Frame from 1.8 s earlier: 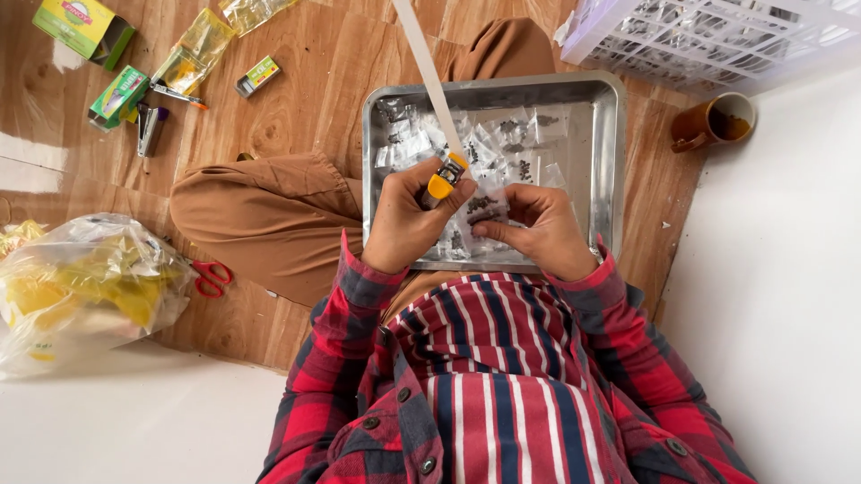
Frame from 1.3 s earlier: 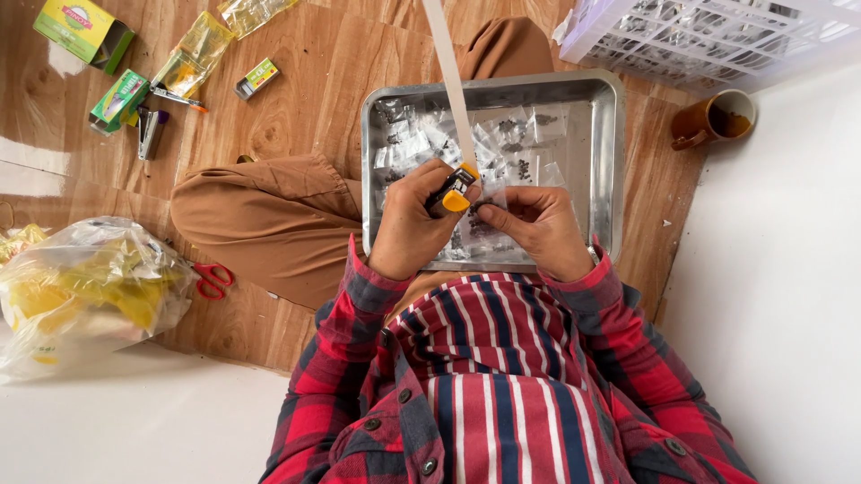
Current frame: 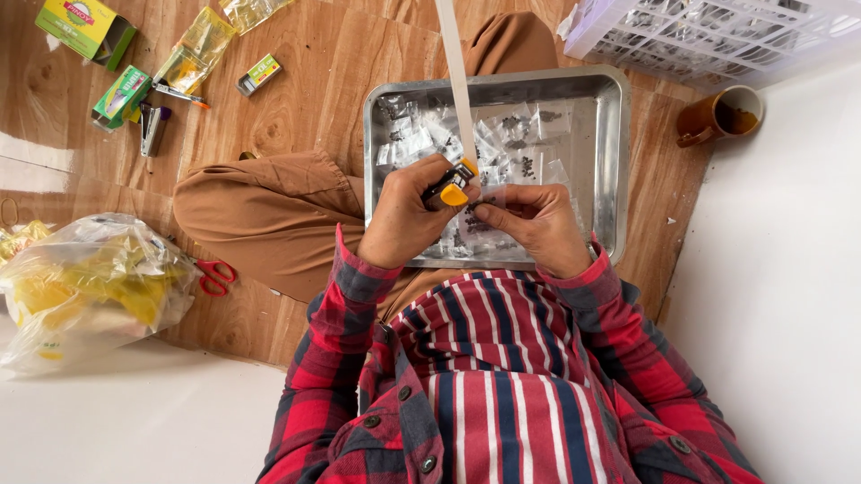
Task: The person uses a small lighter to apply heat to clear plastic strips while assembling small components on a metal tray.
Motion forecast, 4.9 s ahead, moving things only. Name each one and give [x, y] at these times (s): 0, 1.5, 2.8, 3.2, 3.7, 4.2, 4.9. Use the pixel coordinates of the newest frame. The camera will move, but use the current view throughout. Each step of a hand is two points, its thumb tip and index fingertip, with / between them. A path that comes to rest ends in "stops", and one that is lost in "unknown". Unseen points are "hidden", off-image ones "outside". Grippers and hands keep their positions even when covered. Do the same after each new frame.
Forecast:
yellow and black stapler: [451, 186] [426, 164] [437, 185] [434, 179] [437, 182] [431, 181] [450, 187]
long white backing strip: [457, 78] [407, 82] [467, 92] [437, 78] [436, 79] [459, 95] [470, 91]
small clear packet of dark bits: [484, 206] [481, 185] hidden hidden hidden hidden hidden
left hand: [475, 187]/[452, 201] [484, 168]/[460, 169] [476, 189]/[471, 199] [471, 178]/[458, 199] [468, 182]/[452, 203] [471, 182]/[460, 191] [478, 197]/[451, 207]
right hand: [468, 213]/[472, 202] [490, 217]/[524, 157] [490, 204]/[498, 197] [465, 223]/[475, 200] [468, 231]/[474, 205] [469, 205]/[474, 206] [462, 213]/[465, 205]

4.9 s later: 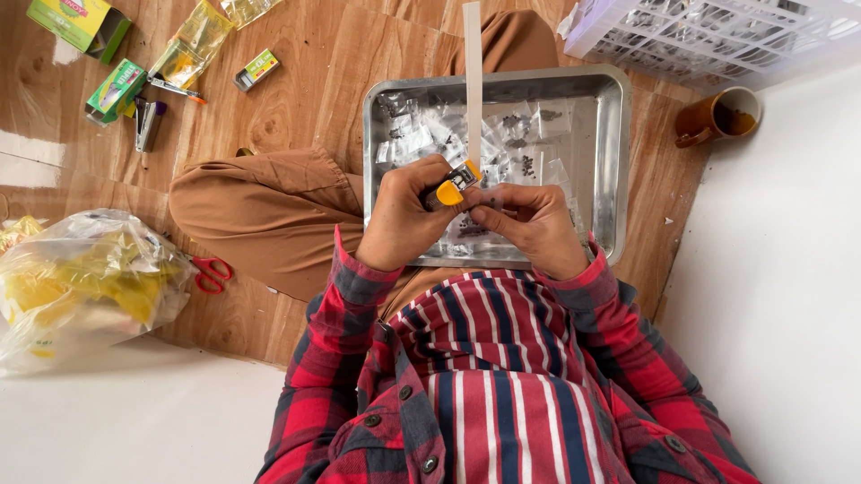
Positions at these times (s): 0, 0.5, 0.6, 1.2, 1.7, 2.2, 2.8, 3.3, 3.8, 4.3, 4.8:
yellow and black stapler: [452, 186] [430, 176] [430, 176] [447, 187] [459, 202] [453, 151] [394, 169] [448, 173] [438, 172] [457, 191] [453, 184]
long white backing strip: [474, 89] [481, 94] [483, 94] [476, 95] [457, 114] [472, 85] [432, 89] [492, 86] [464, 80] [486, 96] [490, 98]
small clear packet of dark bits: [486, 202] [481, 201] [481, 202] [483, 205] [491, 201] [505, 170] [445, 197] [489, 207] hidden hidden hidden
small clear packet of dark bits: hidden hidden hidden hidden hidden hidden [545, 196] [520, 235] [486, 200] stops
left hand: [480, 196]/[453, 205] [460, 181]/[445, 193] [459, 180]/[447, 191] [456, 208]/[458, 153] [469, 214]/[467, 188] [500, 179]/[488, 156] [446, 174]/[434, 167] [484, 182]/[477, 187] [471, 179]/[461, 197] [464, 195]/[453, 206] [477, 187]/[453, 202]
right hand: [464, 212]/[467, 203] [467, 207]/[470, 198] [466, 206]/[471, 197] [476, 208]/[480, 193] [467, 228]/[476, 178] [493, 187]/[517, 149] [549, 241]/[547, 212] [518, 240]/[523, 228] [466, 233]/[470, 202] [474, 210]/[473, 199] [468, 215]/[471, 203]

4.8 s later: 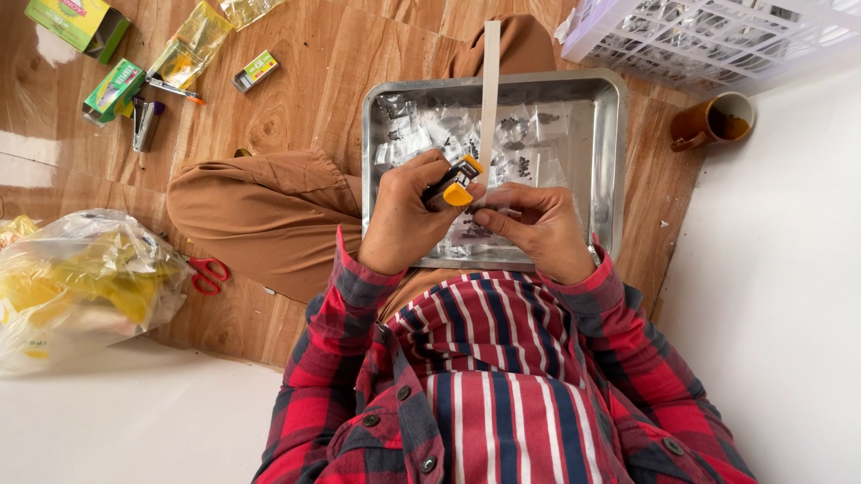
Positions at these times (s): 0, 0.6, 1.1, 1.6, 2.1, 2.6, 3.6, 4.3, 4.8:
yellow and black stapler: [453, 184] [455, 185] [469, 195] [462, 158] [370, 164] [410, 177] [449, 189] stops
long white backing strip: [490, 100] [520, 98] [491, 121] [491, 82] [390, 82] [460, 103] [499, 114] [451, 107] [465, 103]
small clear packet of dark bits: [490, 204] [496, 196] [504, 193] [497, 181] [421, 194] [443, 213] hidden hidden hidden
small clear packet of dark bits: hidden hidden hidden hidden hidden [516, 218] [515, 197] [488, 207] [493, 202]
left hand: [477, 187]/[453, 202] [473, 210]/[471, 157] [481, 210]/[475, 176] [502, 177]/[483, 154] [416, 166]/[404, 167] [448, 184]/[442, 189] [476, 197]/[464, 194] [473, 188]/[460, 203] [477, 189]/[468, 194]
right hand: [468, 215]/[470, 204] [486, 204]/[494, 187] [483, 214]/[491, 178] [485, 201]/[509, 156] [513, 230]/[508, 204] [507, 224]/[526, 199] [537, 183]/[538, 182] [471, 230]/[474, 207] [475, 213]/[474, 201]

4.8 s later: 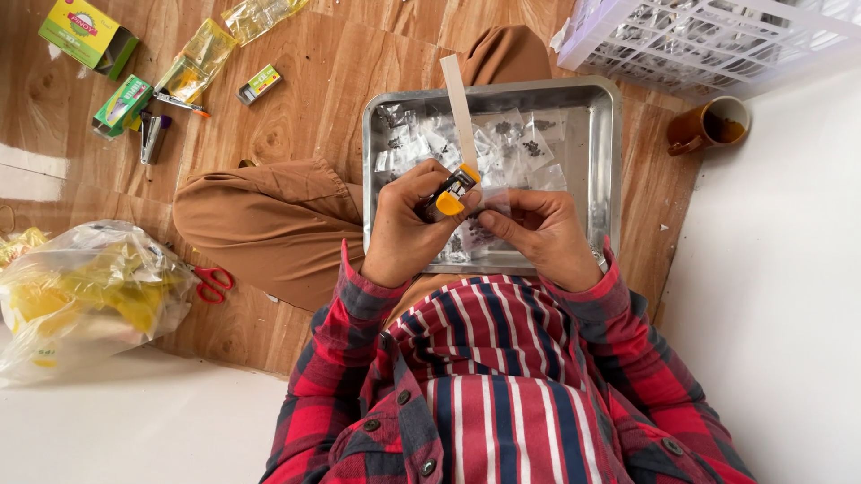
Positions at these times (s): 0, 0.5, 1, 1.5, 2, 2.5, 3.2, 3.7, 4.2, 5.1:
yellow and black stapler: [452, 192] [444, 181] [462, 206] [473, 195] [316, 164] [352, 183] [481, 211] [461, 194] stops
long white backing strip: [460, 112] [480, 114] [461, 133] [461, 121] [280, 104] [401, 107] [550, 174] [490, 145] [449, 124] [468, 128]
small clear packet of dark bits: [490, 207] [487, 207] [496, 206] [505, 193] [385, 184] hidden hidden hidden hidden hidden
small clear packet of dark bits: hidden hidden hidden hidden [542, 203] [545, 195] [516, 211] [508, 220] [488, 210] [491, 208]
left hand: [474, 194]/[465, 199] [455, 192]/[455, 153] [475, 224]/[473, 187] [484, 207]/[474, 178] [366, 151]/[364, 168] [400, 177]/[392, 179] [508, 212]/[499, 202] [491, 200]/[478, 215] [478, 191]/[459, 204] [485, 191]/[466, 200]
right hand: [472, 217]/[471, 207] [479, 206]/[475, 198] [481, 214]/[479, 201] [483, 212]/[492, 177] [550, 155]/[561, 146] [540, 195]/[540, 177] [513, 199]/[518, 192] [501, 219]/[509, 209] [471, 238]/[477, 209] [474, 210]/[477, 204]

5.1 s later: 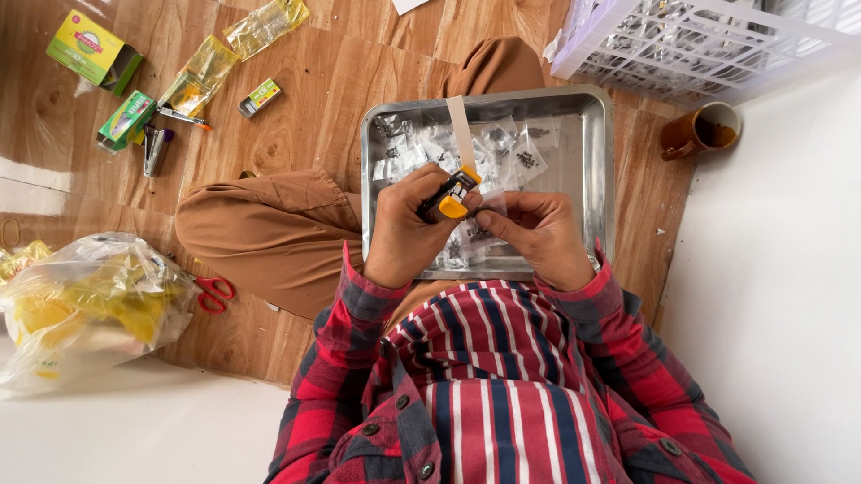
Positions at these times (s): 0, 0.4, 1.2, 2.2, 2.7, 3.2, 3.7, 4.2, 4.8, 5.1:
yellow and black stapler: [451, 196] [450, 176] [467, 211] [359, 184] [448, 213] [428, 200] [443, 203] [438, 201] [438, 195] [430, 194]
long white backing strip: [461, 134] [486, 129] [467, 175] [415, 125] [498, 184] [454, 155] [463, 156] [455, 152] [464, 153] [481, 143]
small clear packet of dark bits: [484, 211] [489, 205] [494, 210] [417, 212] hidden hidden hidden hidden hidden hidden
small clear packet of dark bits: hidden hidden hidden [510, 210] [503, 242] [495, 230] [487, 218] [480, 218] [488, 212] [488, 206]
left hand: [478, 195]/[461, 204] [469, 197]/[456, 143] [477, 228]/[470, 196] [425, 179]/[411, 173] [491, 234]/[482, 213] [469, 194]/[455, 201] [478, 205]/[465, 208] [472, 198]/[458, 202] [479, 199]/[460, 198] [450, 212]/[439, 148]
right hand: [468, 214]/[471, 208] [477, 208]/[478, 197] [481, 225]/[489, 191] [509, 225]/[504, 219] [499, 227]/[509, 222] [542, 251]/[549, 249] [469, 241]/[482, 194] [470, 224]/[472, 213] [459, 217]/[462, 211] [478, 208]/[482, 202]

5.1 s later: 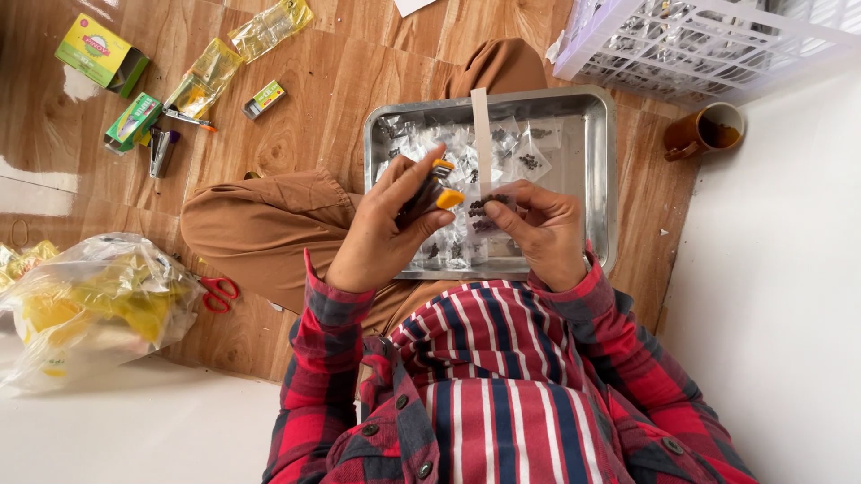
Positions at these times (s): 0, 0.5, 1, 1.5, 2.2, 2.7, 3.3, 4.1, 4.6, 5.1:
yellow and black stapler: [430, 192] [453, 215] [464, 206] [349, 181] [416, 221] [442, 199] [439, 195] [447, 202] [461, 213] [412, 187]
long white backing strip: [482, 141] [453, 168] [463, 166] [370, 164] [451, 186] [454, 167] [449, 161] [489, 152] [469, 187] [446, 159]
small clear packet of dark bits: hidden hidden hidden hidden [506, 207] [481, 222] [471, 217] [485, 201] [488, 212] [463, 210]
left hand: [451, 209]/[439, 146] [467, 238]/[462, 196] [479, 218]/[474, 194] [418, 177]/[405, 178] [451, 219]/[440, 225] [473, 202]/[453, 231] [463, 194]/[446, 207] [462, 224]/[455, 174] [471, 228]/[467, 198] [470, 194]/[448, 187]
right hand: [479, 206]/[482, 200] [470, 220]/[474, 206] [481, 211]/[489, 187] [533, 167]/[548, 144] [502, 201]/[504, 196] [480, 219]/[484, 209] [450, 236]/[449, 216] [473, 206]/[476, 198] [474, 226]/[482, 196] [494, 193]/[514, 148]

